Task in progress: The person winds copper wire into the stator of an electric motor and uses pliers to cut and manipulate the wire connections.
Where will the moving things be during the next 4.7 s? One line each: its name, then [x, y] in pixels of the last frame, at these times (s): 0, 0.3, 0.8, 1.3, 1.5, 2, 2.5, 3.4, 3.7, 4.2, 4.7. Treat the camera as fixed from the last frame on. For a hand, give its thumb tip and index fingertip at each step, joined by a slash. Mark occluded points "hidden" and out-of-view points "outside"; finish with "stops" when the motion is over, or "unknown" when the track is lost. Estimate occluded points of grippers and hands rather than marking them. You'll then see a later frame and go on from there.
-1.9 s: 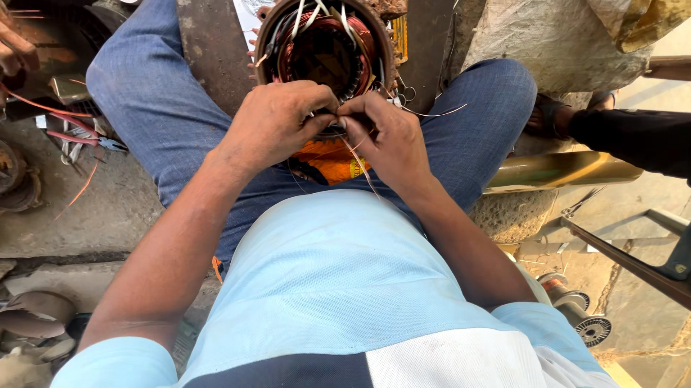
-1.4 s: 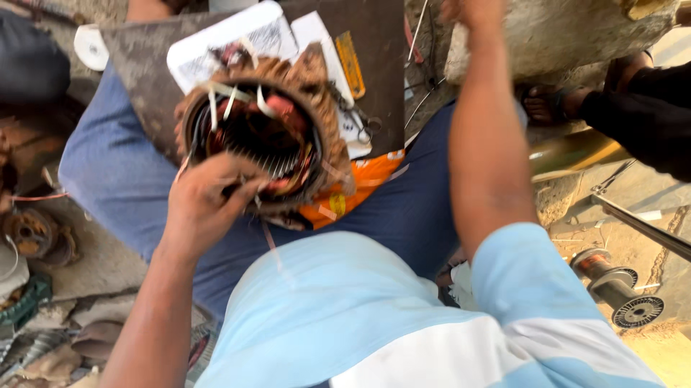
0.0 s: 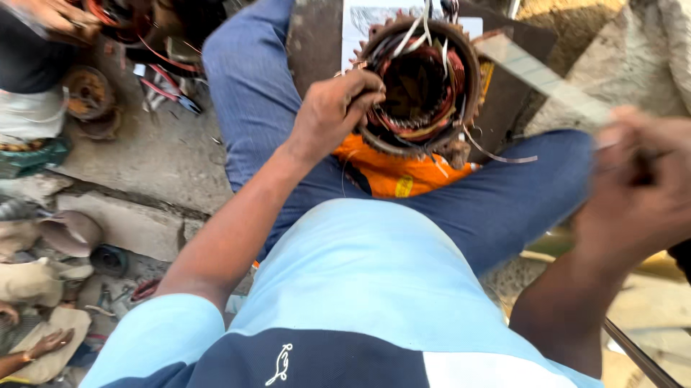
metal scissors: hidden hidden hidden hidden hidden hidden hidden hidden [465, 114] [600, 221] [499, 195]
white insulating sleeve: [556, 86] [378, 145] [399, 148] [390, 122] [381, 127] [390, 116] [397, 114] [401, 154] [416, 155] [574, 194] [591, 215]
left hand: [379, 98]/[378, 89] [378, 102]/[376, 93] [380, 105]/[380, 94] [379, 106]/[379, 96] [379, 106]/[380, 97] [381, 119]/[383, 110] [383, 121]/[387, 112] [359, 178]/[361, 173] [371, 184]/[372, 178] [494, 203]/[491, 194] [517, 204]/[509, 193]
right hand: [604, 129]/[613, 124] [435, 167]/[443, 163] [433, 180]/[434, 180] [430, 150]/[422, 137] [416, 151]/[408, 139] [397, 121]/[404, 121] [400, 118]/[405, 113] [547, 98]/[548, 96] [462, 122]/[480, 115] [547, 234]/[557, 212] [456, 252]/[491, 209]

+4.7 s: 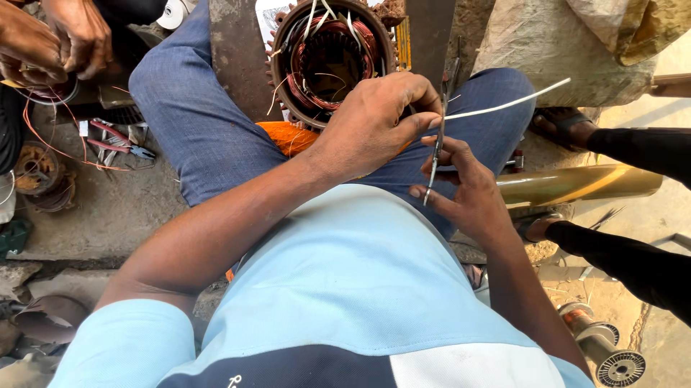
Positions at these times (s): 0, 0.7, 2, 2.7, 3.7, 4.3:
metal scissors: [441, 135] [422, 155] [422, 51] [415, 53] [400, 61] [407, 59]
white insulating sleeve: [502, 106] hidden [312, 149] [276, 105] [286, 133] [265, 139]
left hand: [438, 119]/[430, 112] [420, 122]/[411, 116] [310, 154]/[309, 146] [279, 104]/[271, 92] [300, 121]/[305, 114] [283, 115]/[282, 107]
right hand: [411, 193]/[429, 141] [401, 193]/[417, 173] [419, 81]/[434, 54] [428, 86]/[438, 61] [418, 92]/[415, 62] [423, 85]/[421, 81]

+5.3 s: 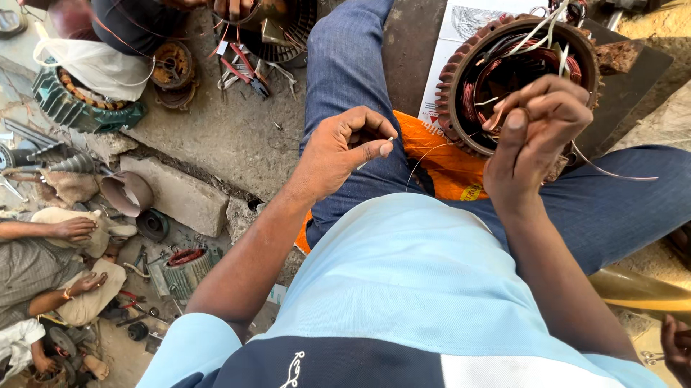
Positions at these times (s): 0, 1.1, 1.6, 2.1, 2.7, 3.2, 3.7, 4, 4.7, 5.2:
white insulating sleeve: [377, 152] [373, 167] [407, 128] [430, 125] [442, 135] [443, 134] [450, 136] [454, 137] hidden hidden
left hand: [391, 149]/[390, 138] [394, 146]/[398, 133] [434, 137]/[445, 124] [450, 149]/[456, 141] [462, 142]/[467, 131] [469, 151]/[453, 143] [469, 155]/[461, 142] [465, 151]/[462, 141] [467, 148]/[460, 147] [473, 152]/[470, 145]
right hand: [504, 113]/[509, 110] [437, 129]/[426, 113] [465, 150]/[442, 121] [468, 164]/[459, 136] [477, 148]/[487, 126] [470, 155]/[488, 125] [468, 154]/[480, 124] [472, 161]/[485, 121] [468, 160]/[465, 144] [483, 152]/[485, 133]

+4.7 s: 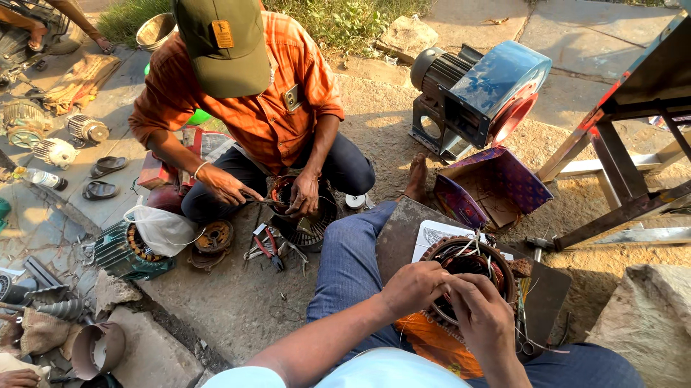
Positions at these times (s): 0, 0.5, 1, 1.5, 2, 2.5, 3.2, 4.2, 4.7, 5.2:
left hand: [449, 285]/[444, 284] [454, 288]/[451, 283] [445, 265]/[449, 260] [454, 267]/[463, 264] [462, 273]/[463, 267] [464, 273]/[461, 267] [460, 271]/[452, 266] [472, 280]/[476, 275] [473, 278]/[475, 274] [475, 266]/[476, 263]
right hand: [452, 288]/[449, 276] [461, 282]/[461, 269] [492, 267]/[493, 256] [651, 374]/[642, 365] [595, 347]/[588, 337] [478, 285]/[478, 273] [468, 276]/[481, 259] [475, 285]/[480, 282] [495, 290]/[503, 291] outside

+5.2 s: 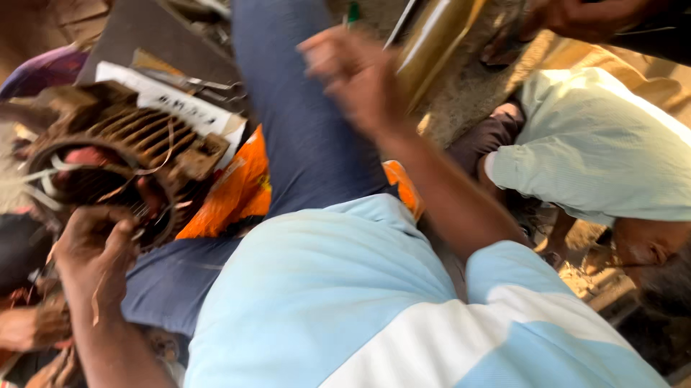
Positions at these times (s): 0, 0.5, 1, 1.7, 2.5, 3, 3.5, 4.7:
thin white insulating sleeve: hidden hidden hidden hidden outside [253, 43] [173, 220] [135, 231]
left hand: [132, 214]/[126, 212] [136, 206]/[131, 205] [143, 202]/[137, 199] [156, 220]/[147, 216] [109, 237]/[96, 236] [121, 239]/[112, 236] [120, 224]/[111, 217] [126, 224]/[112, 218]
right hand: [321, 67]/[312, 57] [444, 28]/[438, 24] outside [327, 17]/[337, 18] outside [332, 127]/[324, 105] [199, 231]/[158, 223] [139, 233]/[120, 238]

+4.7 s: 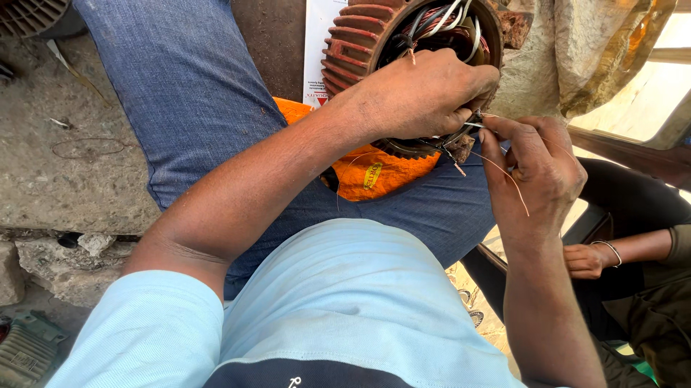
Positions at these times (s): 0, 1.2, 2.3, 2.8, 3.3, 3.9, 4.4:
metal scissors: hidden hidden hidden [575, 209] [439, 224] [417, 196] [421, 173]
thin white insulating sleeve: [475, 125] [477, 144] [399, 164] [426, 165] [517, 149] [529, 156] [469, 179]
left hand: [469, 108]/[474, 93] [467, 173]/[484, 146] [355, 175]/[348, 168] [380, 174]/[375, 163] [438, 163]/[436, 146] [446, 166]/[441, 155] [426, 185]/[428, 172]
right hand: [483, 135]/[491, 125] [480, 146]/[486, 141] [456, 102]/[455, 92] [563, 194]/[572, 176] [400, 240]/[391, 199] [380, 235]/[393, 183] [386, 211]/[404, 147]

